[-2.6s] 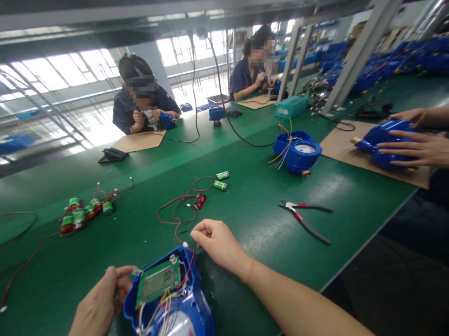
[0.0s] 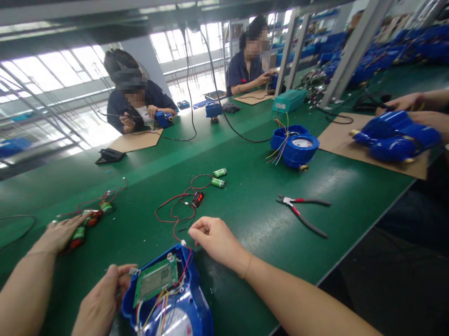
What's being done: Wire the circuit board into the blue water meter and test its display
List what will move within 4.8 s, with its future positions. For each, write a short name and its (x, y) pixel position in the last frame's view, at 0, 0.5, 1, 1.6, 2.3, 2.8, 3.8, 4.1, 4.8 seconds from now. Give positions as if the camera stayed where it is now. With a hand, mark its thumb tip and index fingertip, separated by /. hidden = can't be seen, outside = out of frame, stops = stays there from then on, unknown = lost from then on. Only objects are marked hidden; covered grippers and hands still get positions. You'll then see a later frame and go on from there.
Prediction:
blue water meter with circuit board: (168, 297) (168, 297) (168, 297) (168, 297) (168, 300) (162, 317) (162, 317) (162, 317) (165, 330)
red lead with white connector: (189, 253) (189, 252) (189, 252) (189, 252) (188, 246) (178, 241) (176, 233) (189, 237) (189, 237)
left hand: (99, 250)/(124, 248) (123, 261)/(136, 269) unknown
right hand: (192, 233)/(190, 237) (192, 233)/(190, 237) (191, 233)/(190, 236) (192, 229)/(191, 236) (181, 228)/(176, 246) (156, 219)/(166, 236) (153, 218)/(165, 233) (156, 265)/(172, 235) (149, 306)/(163, 261)

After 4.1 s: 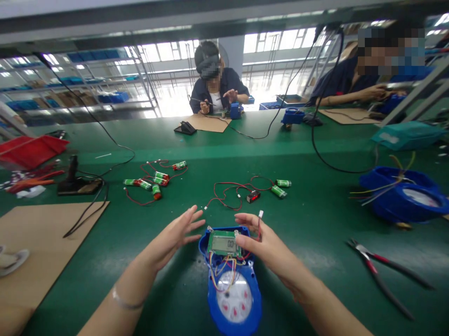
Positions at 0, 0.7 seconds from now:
left hand: (194, 207)/(200, 206) (218, 252)/(219, 244)
right hand: (234, 235)/(236, 217) (229, 261)/(229, 234)

